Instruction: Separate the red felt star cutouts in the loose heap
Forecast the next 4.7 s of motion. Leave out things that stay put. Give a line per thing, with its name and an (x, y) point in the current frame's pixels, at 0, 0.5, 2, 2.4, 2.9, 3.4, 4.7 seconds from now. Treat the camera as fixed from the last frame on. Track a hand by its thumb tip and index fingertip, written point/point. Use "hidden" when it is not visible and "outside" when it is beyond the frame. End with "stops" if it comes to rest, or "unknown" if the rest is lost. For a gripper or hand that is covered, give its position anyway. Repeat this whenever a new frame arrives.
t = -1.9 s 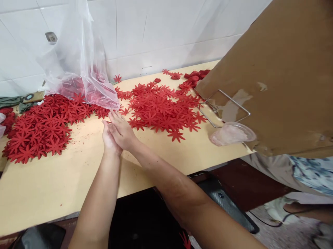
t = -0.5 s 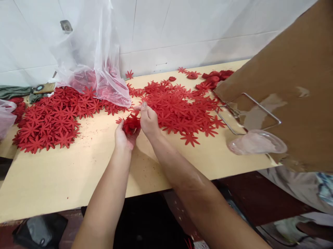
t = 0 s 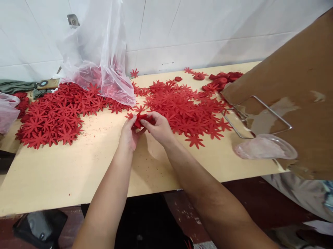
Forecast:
stack of red felt star cutouts: (138, 122) (141, 122) (134, 119) (138, 121) (140, 120) (150, 120) (154, 121)
left hand: (135, 115)/(137, 116) (143, 115)/(141, 117) (140, 117)/(137, 121) (146, 117)/(142, 123) (144, 116)/(143, 123) (147, 121)/(148, 125) (150, 122)/(147, 125)
right hand: (139, 120)/(142, 119) (152, 114)/(153, 118) (181, 87)/(190, 94) (178, 92)/(187, 89) (138, 123)/(135, 119) (155, 109)/(159, 112) (163, 103)/(166, 114)

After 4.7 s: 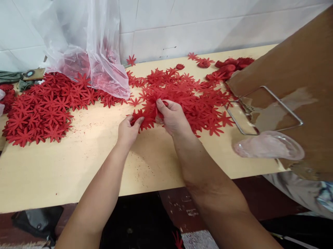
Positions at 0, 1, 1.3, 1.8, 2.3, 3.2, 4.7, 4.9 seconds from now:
stack of red felt star cutouts: (146, 116) (147, 116) (145, 118) (145, 119) (143, 114) (137, 118) (139, 123) (139, 124)
left hand: (143, 117)/(140, 121) (142, 120)/(145, 116) (142, 118)/(141, 123) (144, 118)/(142, 118) (144, 114)/(140, 106) (134, 116)/(132, 110) (137, 116)/(133, 115) (138, 114)/(135, 114)
right hand: (156, 97)/(160, 109) (156, 99)/(161, 107) (156, 99)/(158, 108) (156, 97)/(160, 110) (142, 112)/(146, 120) (148, 108)/(149, 103) (160, 101)/(163, 103) (161, 103)/(165, 93)

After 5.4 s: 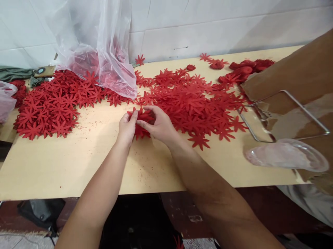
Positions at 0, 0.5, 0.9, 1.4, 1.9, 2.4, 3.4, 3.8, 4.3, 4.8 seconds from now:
stack of red felt star cutouts: (143, 121) (134, 116) (142, 119) (147, 120) (147, 120) (151, 120) (149, 121) (148, 119) (149, 118) (147, 120)
left hand: (138, 109)/(139, 112) (131, 109)/(129, 111) (140, 108)/(138, 117) (143, 112)/(141, 118) (146, 115)/(145, 116) (149, 119)/(149, 116) (144, 116)/(145, 116) (146, 113)/(145, 117) (144, 116)/(143, 116) (148, 114)/(145, 115)
right hand: (135, 122)/(141, 109) (128, 132)/(134, 123) (138, 119)/(138, 116) (155, 105)/(156, 109) (155, 106)/(150, 105) (159, 102)/(158, 111) (166, 99)/(168, 95) (145, 113)/(146, 115) (175, 100)/(173, 96) (148, 120)/(148, 117)

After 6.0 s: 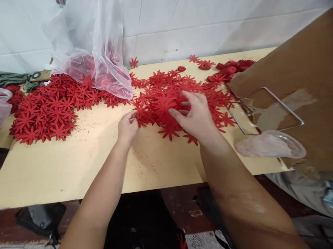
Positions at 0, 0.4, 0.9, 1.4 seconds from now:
left hand: (134, 119)/(139, 111) (134, 119)/(138, 112) (134, 119)/(138, 113) (126, 115)/(130, 110)
right hand: (168, 111)/(176, 94) (151, 142)/(157, 132) (169, 122)/(169, 126) (154, 115)/(158, 105)

